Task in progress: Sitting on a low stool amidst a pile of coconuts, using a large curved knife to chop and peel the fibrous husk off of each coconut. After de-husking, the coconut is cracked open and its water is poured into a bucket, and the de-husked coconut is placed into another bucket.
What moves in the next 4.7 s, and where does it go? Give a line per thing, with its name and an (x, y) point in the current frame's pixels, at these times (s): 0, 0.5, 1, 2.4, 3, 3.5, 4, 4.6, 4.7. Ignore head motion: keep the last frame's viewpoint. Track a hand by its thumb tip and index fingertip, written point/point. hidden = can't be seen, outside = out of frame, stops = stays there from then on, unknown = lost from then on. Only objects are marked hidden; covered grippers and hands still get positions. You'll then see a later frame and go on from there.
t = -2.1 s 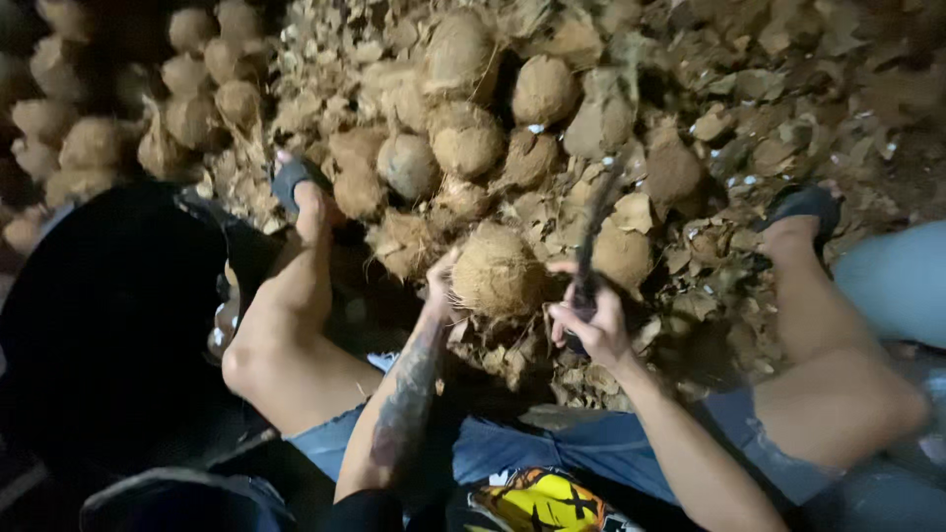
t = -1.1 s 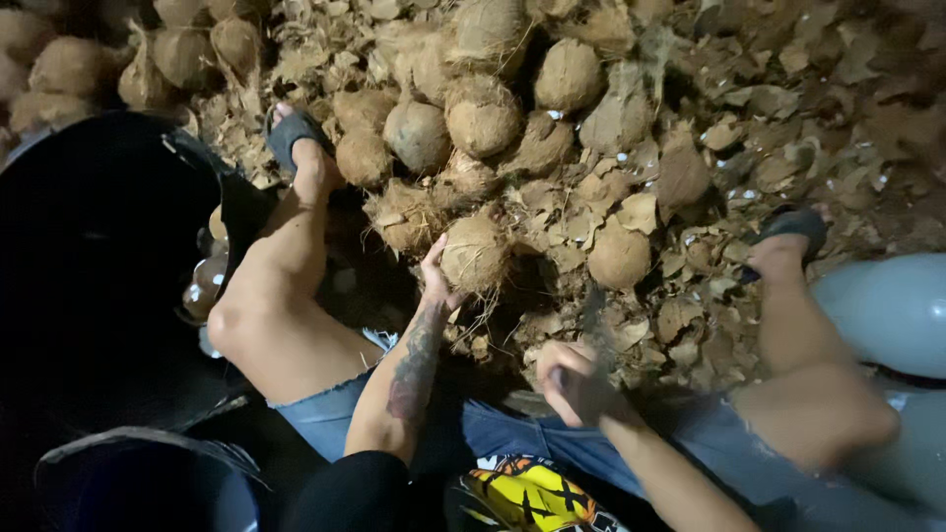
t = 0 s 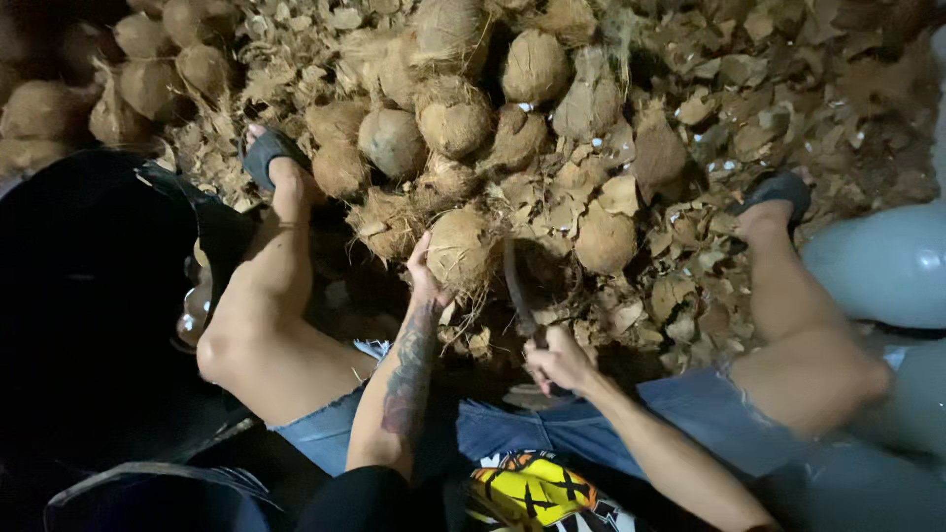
large curved knife: (520, 303) (520, 305) (516, 306) (608, 400) (551, 315) (574, 325) (610, 367) (537, 301) (519, 293)
right hand: (525, 358)/(549, 399) (528, 379)/(548, 411) (530, 389)/(545, 411) (538, 368)/(539, 372) (536, 361)/(546, 370) (539, 356)/(550, 363) (545, 362)/(547, 364) (537, 359)/(540, 359) (526, 360)/(538, 352)

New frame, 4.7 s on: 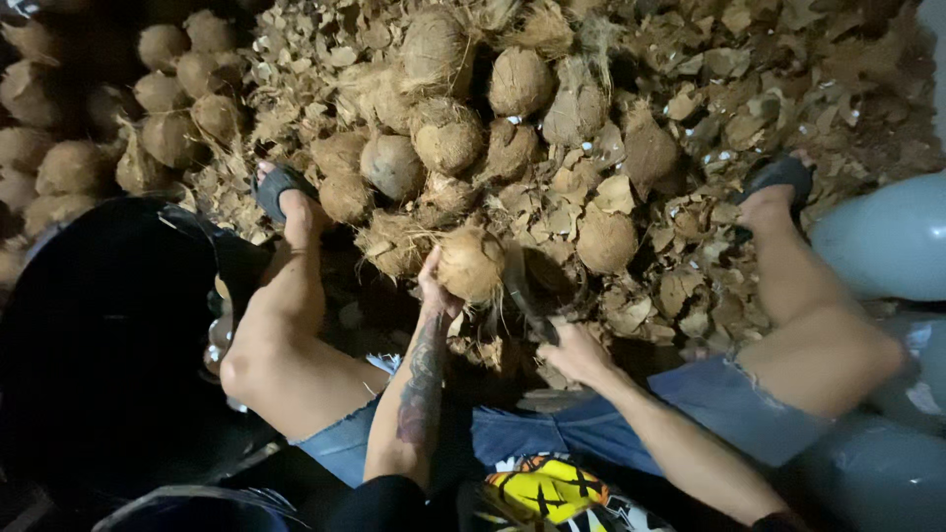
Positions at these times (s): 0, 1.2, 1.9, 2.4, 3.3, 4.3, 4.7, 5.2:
large curved knife: (525, 299) (555, 300) (615, 378) (628, 367) (564, 294) (526, 309) (644, 400) (617, 313)
right hand: (537, 364)/(549, 356) (555, 361)/(566, 383) (548, 360)/(560, 375) (554, 361)/(555, 371) (554, 357)/(563, 376) (539, 364)/(566, 385) (543, 379)/(552, 382) (558, 383)/(567, 397)

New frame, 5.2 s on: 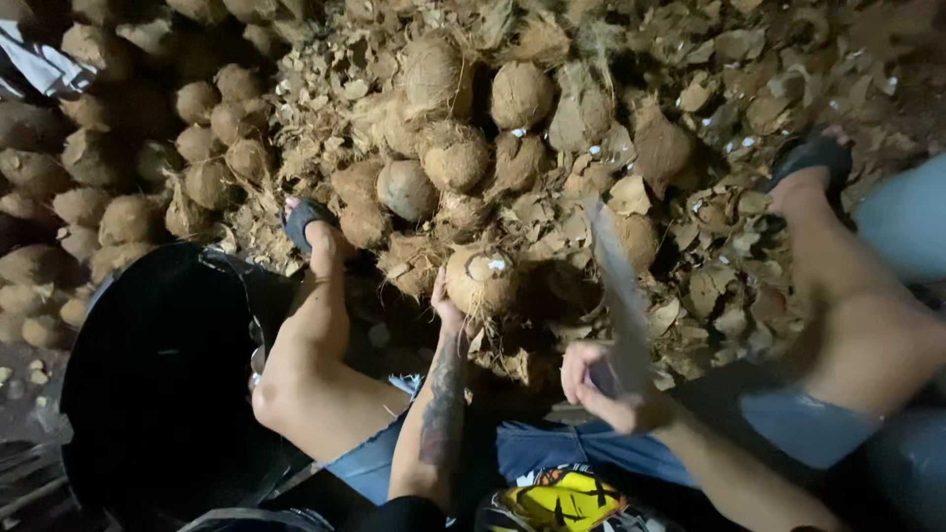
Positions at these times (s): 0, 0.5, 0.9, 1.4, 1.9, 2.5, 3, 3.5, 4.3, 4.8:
large curved knife: (624, 318) (524, 313) (662, 412) (558, 287) (526, 311) (528, 311) (626, 293) (545, 291) (693, 397) (574, 299)
left hand: (438, 269)/(463, 254) (427, 263)/(458, 250) (446, 268)/(476, 256) (446, 263)/(470, 255) (449, 265)/(473, 257) (454, 267)/(474, 256) (452, 273)/(475, 265) (456, 264)/(477, 258) (442, 268)/(477, 263) (433, 264)/(470, 254)
right hand: (568, 393)/(579, 406) (565, 389)/(586, 406) (554, 368)/(569, 389) (553, 370)/(565, 383) (562, 372)/(583, 387) (555, 370)/(569, 378) (620, 350)/(619, 348) (571, 361)/(598, 373) (576, 374)/(580, 385) (562, 354)/(571, 372)

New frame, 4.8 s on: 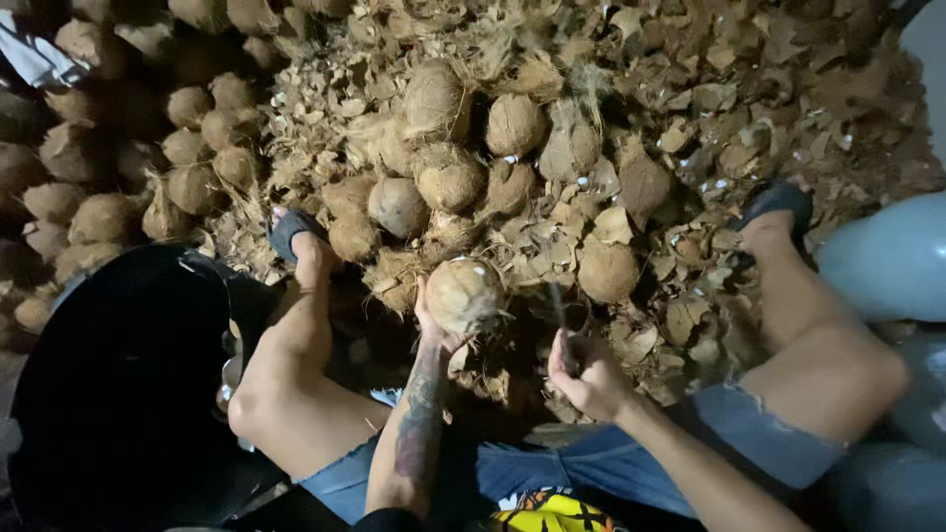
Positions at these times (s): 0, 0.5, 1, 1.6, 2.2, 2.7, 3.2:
brown coconut: (463, 296) (463, 302) (463, 303) (469, 303) (467, 310) (468, 318) (473, 309)
large curved knife: (563, 322) (549, 344) (525, 335) (596, 384) (566, 385) (534, 366) (545, 342)
left hand: (425, 282)/(461, 275) (431, 283)/(453, 276) (425, 283)/(452, 272) (435, 275)/(464, 270) (433, 273)/(459, 272) (425, 279)/(489, 263) (438, 277)/(466, 270)
right hand: (550, 376)/(558, 394) (554, 380)/(565, 404) (537, 397)/(550, 395) (552, 385)/(584, 398) (569, 401)/(584, 407) (553, 447)/(566, 466) (566, 400)/(565, 391)

